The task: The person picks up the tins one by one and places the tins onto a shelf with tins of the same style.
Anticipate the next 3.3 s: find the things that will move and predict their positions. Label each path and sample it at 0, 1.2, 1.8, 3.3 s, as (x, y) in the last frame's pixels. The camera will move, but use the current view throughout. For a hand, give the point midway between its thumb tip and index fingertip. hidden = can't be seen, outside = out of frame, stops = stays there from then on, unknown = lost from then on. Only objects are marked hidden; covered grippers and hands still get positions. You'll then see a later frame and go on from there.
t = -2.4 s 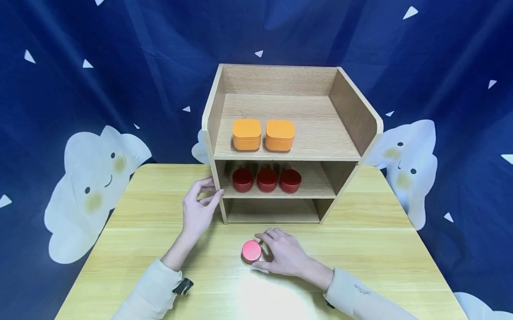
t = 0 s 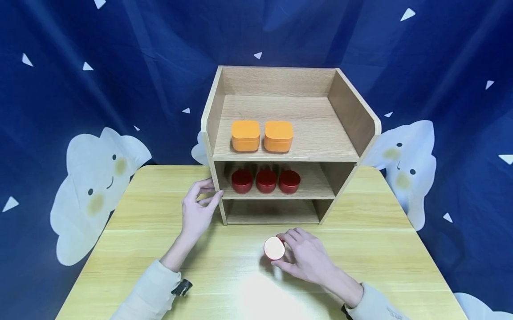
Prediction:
round red tin: (274, 249) (309, 207) (314, 192) hidden
right hand: (273, 253) (308, 209) (314, 196) unknown

